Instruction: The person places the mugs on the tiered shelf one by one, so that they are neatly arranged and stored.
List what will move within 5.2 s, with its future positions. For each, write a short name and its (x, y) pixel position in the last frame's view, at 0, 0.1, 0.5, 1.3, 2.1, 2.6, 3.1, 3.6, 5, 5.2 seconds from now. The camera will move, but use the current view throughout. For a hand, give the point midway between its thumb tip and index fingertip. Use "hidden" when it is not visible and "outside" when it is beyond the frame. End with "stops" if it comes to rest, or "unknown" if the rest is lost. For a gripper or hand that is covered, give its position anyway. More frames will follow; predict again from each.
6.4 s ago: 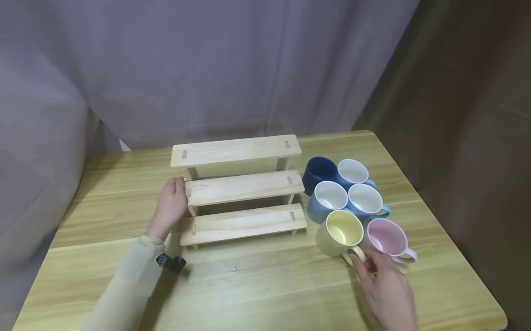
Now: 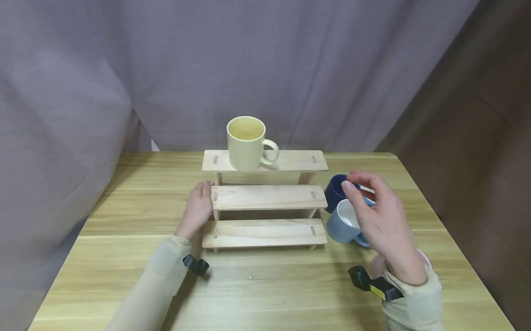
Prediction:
pink mug: (379, 267) (379, 267) (379, 267) (379, 267) (409, 266) (409, 268) (415, 272) (426, 273) (391, 210) (368, 201)

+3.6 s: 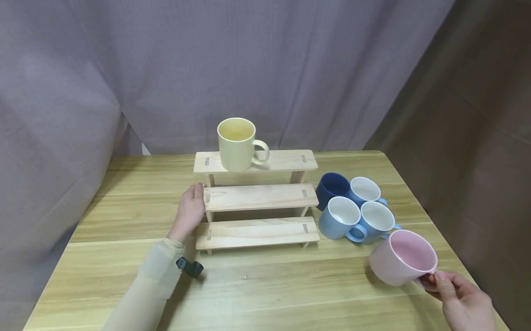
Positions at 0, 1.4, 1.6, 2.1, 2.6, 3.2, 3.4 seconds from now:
pink mug: (403, 258) (365, 199) (347, 193) (332, 175) (320, 166) (308, 154) (304, 149)
right hand: (436, 274) (406, 207) (391, 197) (372, 177) (357, 163) (343, 152) (338, 148)

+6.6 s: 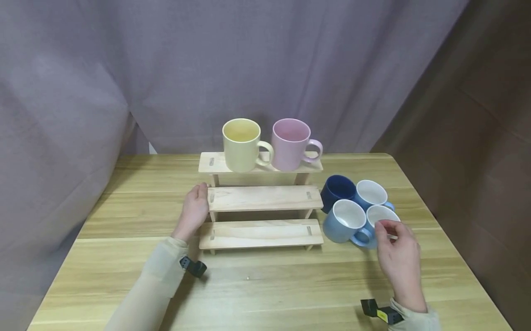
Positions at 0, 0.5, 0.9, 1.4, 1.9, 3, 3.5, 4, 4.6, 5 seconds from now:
light blue mug with white interior: (345, 221) (345, 221) (345, 221) (345, 221) (342, 224) (350, 229) (352, 224) (333, 217) (315, 212) (293, 204)
right hand: (388, 223) (387, 231) (382, 231) (376, 230) (367, 235) (375, 241) (379, 239) (361, 232) (345, 223) (323, 213)

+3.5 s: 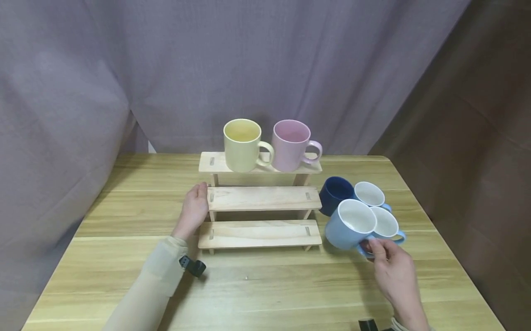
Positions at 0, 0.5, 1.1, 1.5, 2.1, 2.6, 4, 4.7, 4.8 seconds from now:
light blue mug with white interior: (351, 224) (332, 217) (315, 212) (293, 204) (260, 194) (250, 193) (244, 191) stops
right hand: (376, 239) (360, 232) (344, 223) (322, 213) (288, 201) (279, 198) (286, 198) (320, 197) (323, 197)

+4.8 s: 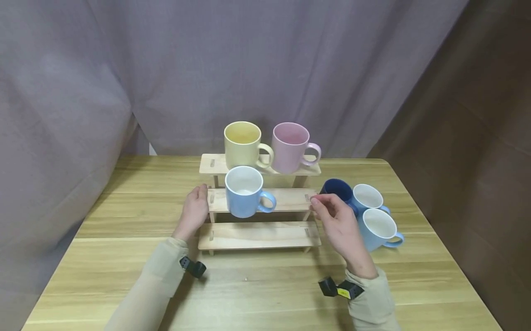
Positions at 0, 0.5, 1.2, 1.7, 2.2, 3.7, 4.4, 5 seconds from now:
right hand: (322, 198) (348, 198) (364, 203) (364, 205) (373, 207) (408, 229) (408, 236) (403, 240)

